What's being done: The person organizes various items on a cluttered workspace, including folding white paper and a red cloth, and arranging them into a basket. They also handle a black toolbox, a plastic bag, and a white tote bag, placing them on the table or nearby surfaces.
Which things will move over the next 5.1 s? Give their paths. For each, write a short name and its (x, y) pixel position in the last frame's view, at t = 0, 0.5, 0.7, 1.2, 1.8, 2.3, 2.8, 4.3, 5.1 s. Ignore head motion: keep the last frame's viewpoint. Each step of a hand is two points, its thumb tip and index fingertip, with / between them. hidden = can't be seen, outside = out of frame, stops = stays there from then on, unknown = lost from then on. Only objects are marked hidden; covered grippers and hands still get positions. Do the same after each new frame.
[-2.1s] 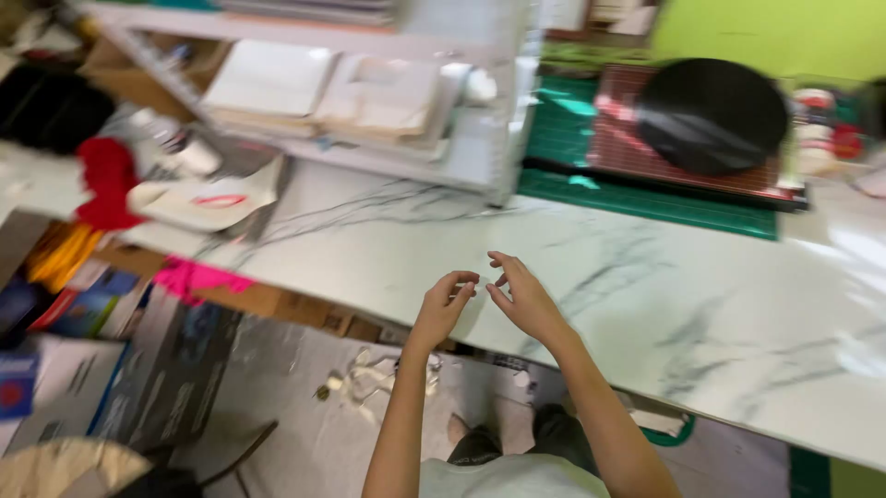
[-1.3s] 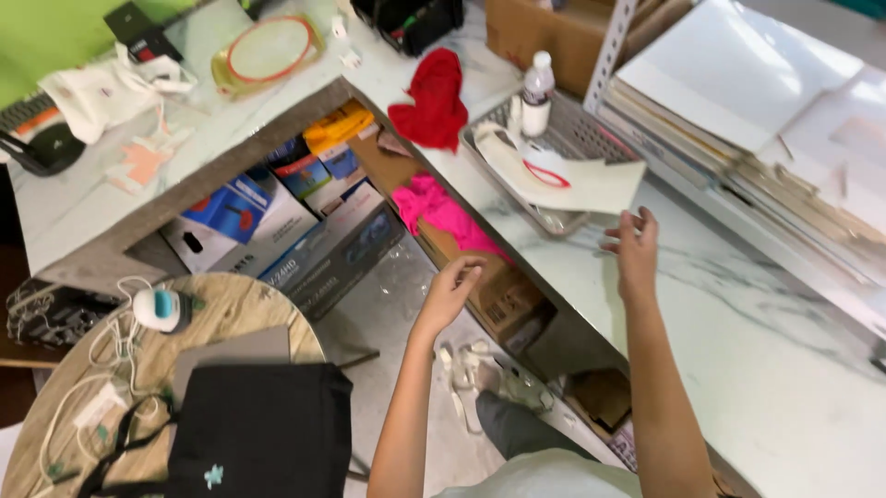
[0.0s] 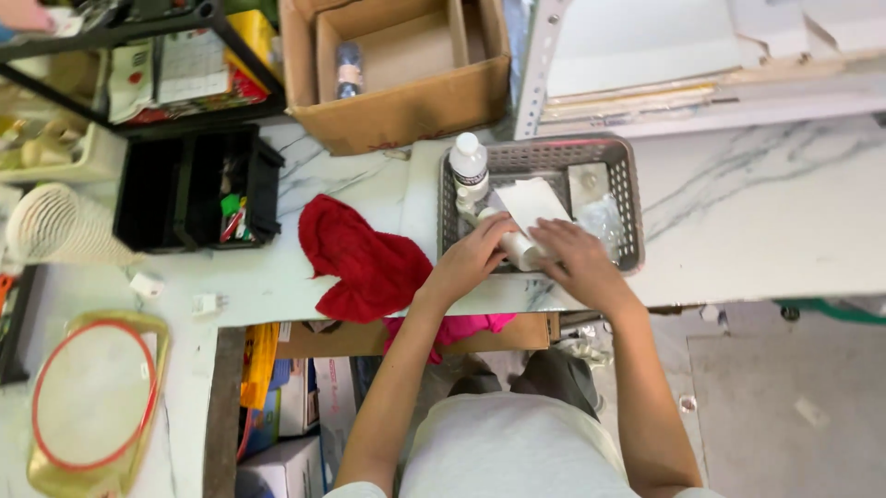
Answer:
glossy cream paper sheet: (532, 210) (534, 199) (531, 176) (520, 185) (514, 183) (517, 200) (530, 200) (649, 117) (671, 145)
curled white paper sheet: (518, 238) hidden hidden hidden hidden hidden hidden (578, 182) (578, 182)
round white pad with red trim: hidden hidden hidden hidden hidden hidden hidden (527, 209) (489, 225)
left hand: (502, 255)/(513, 226) (518, 238)/(526, 228) (537, 205)/(536, 193) (530, 231)/(541, 205) (536, 253)/(529, 213) (512, 238)/(486, 201) (515, 248)/(487, 205) (525, 242)/(500, 211) (519, 172)/(571, 175)
right hand: (546, 260)/(535, 225) (521, 266)/(537, 228) (556, 232)/(568, 180) (561, 195)/(549, 183) (537, 204)/(534, 188) (517, 209)/(514, 167) (544, 234)/(537, 177) (726, 111)/(725, 88) (762, 153)/(759, 131)

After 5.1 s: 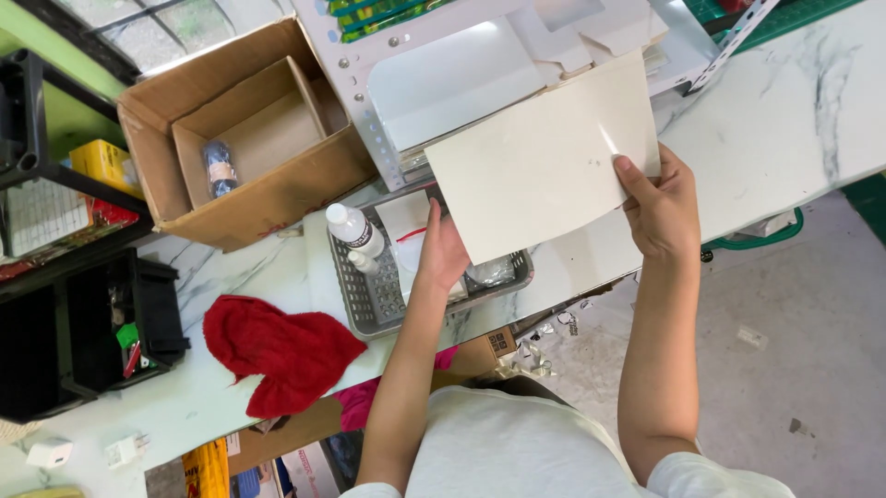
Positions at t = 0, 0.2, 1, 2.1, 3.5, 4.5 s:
glossy cream paper sheet: (543, 162) (584, 141) (528, 180) (451, 212) (490, 238) (461, 238)
curled white paper sheet: (408, 225) (408, 225) (408, 225) (408, 225) (400, 244) hidden
round white pad with red trim: (414, 253) (414, 253) (414, 253) hidden (412, 221) hidden
left hand: (430, 201)/(480, 197) (448, 206)/(481, 213) (436, 221)/(465, 213) (422, 229)/(428, 219) (427, 233)/(402, 198) (400, 204)/(415, 199)
right hand: (623, 159)/(619, 139) (643, 154)/(638, 135) (613, 159)/(622, 142) (467, 202)/(478, 175) (514, 214)/(511, 191) (465, 210)/(462, 196)

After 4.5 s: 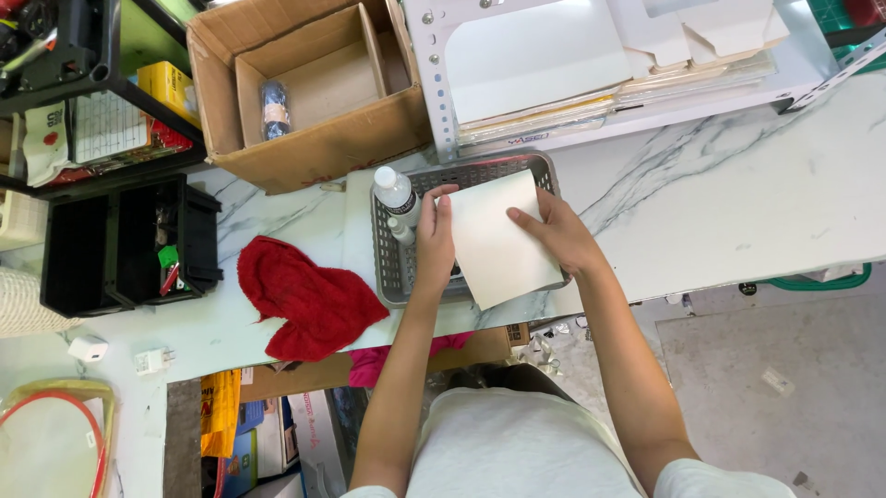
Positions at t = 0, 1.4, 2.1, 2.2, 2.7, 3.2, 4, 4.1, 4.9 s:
glossy cream paper sheet: (501, 238) (545, 215) (475, 197) (475, 195) (471, 190) (465, 197) (455, 213) (453, 215) (463, 215)
sheet with black labels: hidden hidden (472, 237) (475, 238) (477, 233) (477, 239) (477, 261) stops
round white pad with red trim: hidden (480, 220) (452, 225) (457, 226) (482, 234) (474, 240) (482, 255) stops
left hand: (444, 197)/(458, 192) (478, 244)/(467, 215) (456, 245)/(442, 226) (459, 247)/(445, 226) (467, 250)/(462, 235) (471, 253)/(454, 243) (472, 261)/(467, 238) (475, 263)/(468, 238) (470, 260)/(461, 244)
right hand: (510, 211)/(507, 195) (568, 194)/(572, 178) (489, 222)/(510, 183) (494, 225)/(512, 177) (504, 220)/(485, 193) (495, 228)/(483, 196) (490, 228)/(468, 205) (489, 231)/(469, 209) (490, 238)/(474, 214)

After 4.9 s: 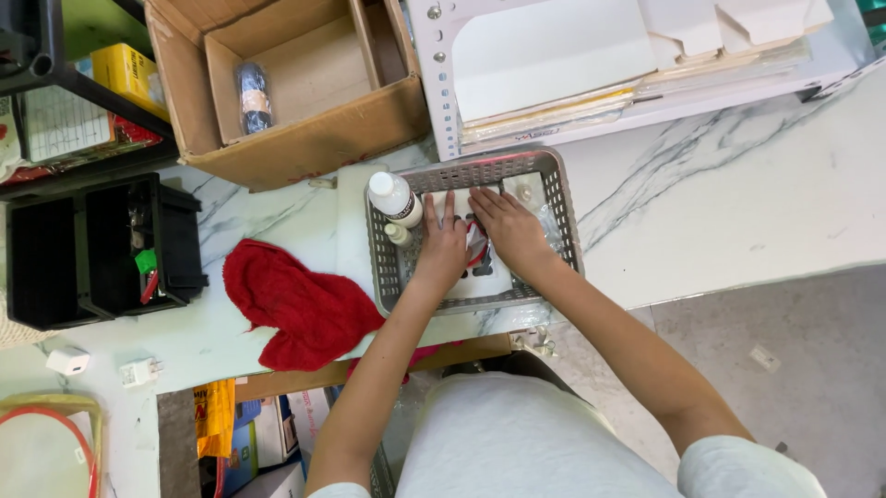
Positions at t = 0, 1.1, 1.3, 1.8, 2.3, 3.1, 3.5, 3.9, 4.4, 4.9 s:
glossy cream paper sheet: (461, 201) (468, 193) (468, 193) (484, 195) (479, 190) (497, 206) (470, 267) (464, 261) (473, 266) (473, 261)
sheet with black labels: (475, 253) (472, 240) (472, 240) (482, 240) (477, 257) (482, 288) (459, 196) (461, 184) (468, 199) (460, 194)
round white pad with red trim: (475, 242) (475, 228) (485, 245) (497, 248) (497, 253) hidden hidden hidden hidden hidden
left hand: (467, 247)/(459, 230) (473, 240)/(464, 224) (461, 255)/(445, 243) (474, 244)/(454, 217) (468, 232)/(463, 209) (454, 234)/(453, 200) (432, 223)/(443, 202) (437, 225)/(437, 201) (443, 230)/(448, 216) (452, 229)/(450, 212)
right hand: (489, 226)/(472, 200) (490, 227)/(486, 207) (495, 233)/(495, 212) (506, 228)/(520, 165) (509, 229)/(528, 162) (513, 229)/(499, 211) (524, 235)/(491, 228) (533, 215)/(512, 169) (523, 201)/(527, 171) (497, 203)/(505, 185)

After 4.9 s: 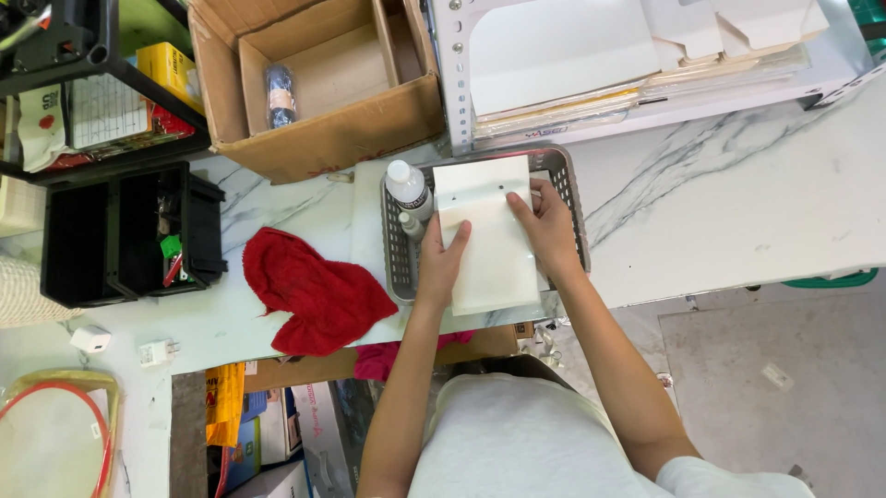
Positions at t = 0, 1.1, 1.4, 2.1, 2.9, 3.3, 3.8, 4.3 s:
glossy cream paper sheet: (489, 252) (441, 302) (443, 301) (500, 257) (476, 225) (467, 222) (476, 241) (479, 229)
curled white paper sheet: hidden (469, 201) (469, 198) (594, 157) (539, 213) (500, 224) (490, 211) (489, 215)
sheet with black labels: (482, 181) (425, 232) (427, 232) (491, 197) (482, 181) (481, 173) (494, 174) (495, 177)
round white pad with red trim: hidden (485, 238) (478, 226) (616, 186) (576, 215) (516, 234) (505, 256) (501, 257)
left hand: (467, 223)/(464, 209) (414, 271)/(409, 261) (417, 272)/(412, 262) (481, 227)/(468, 216) (479, 215)/(454, 207) (471, 218)/(458, 204) (481, 219)/(461, 202) (478, 233)/(451, 215)
right hand: (511, 199)/(518, 183) (484, 225)/(491, 204) (478, 199)/(493, 193) (642, 163)/(656, 159) (586, 185)/(594, 176) (516, 202)/(530, 177) (507, 237)/(528, 216) (492, 256)/(497, 197)

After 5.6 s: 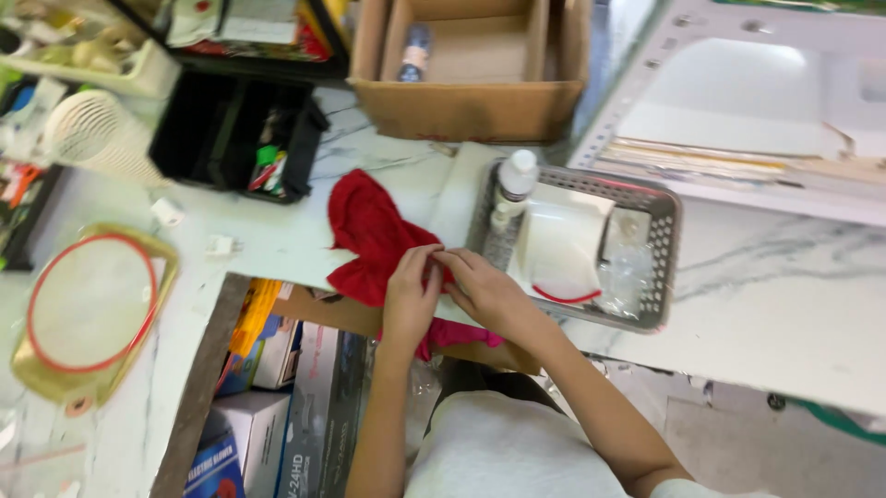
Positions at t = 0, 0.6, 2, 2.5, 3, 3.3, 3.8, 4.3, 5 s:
red cloth: (377, 242) (398, 264) (416, 262) (402, 321) stops
open black toolbox: (237, 134) (237, 134) (237, 134) (239, 184) (234, 214) (164, 281) outside outside outside
left hand: (437, 265)/(437, 244) (371, 276)/(362, 255) (336, 149)/(338, 134) (258, 227)/(253, 215) (256, 263)/(236, 246) (215, 331)/(186, 316) (60, 477)/(21, 484) outside (86, 458)/(56, 444)
right hand: (448, 292)/(436, 254) (418, 205)/(422, 183) (324, 235)/(322, 208) (313, 210)/(340, 172) (321, 237)/(331, 216) (286, 276)/(291, 248) (96, 400)/(95, 366) (34, 443)/(44, 416) (130, 419)/(160, 392)

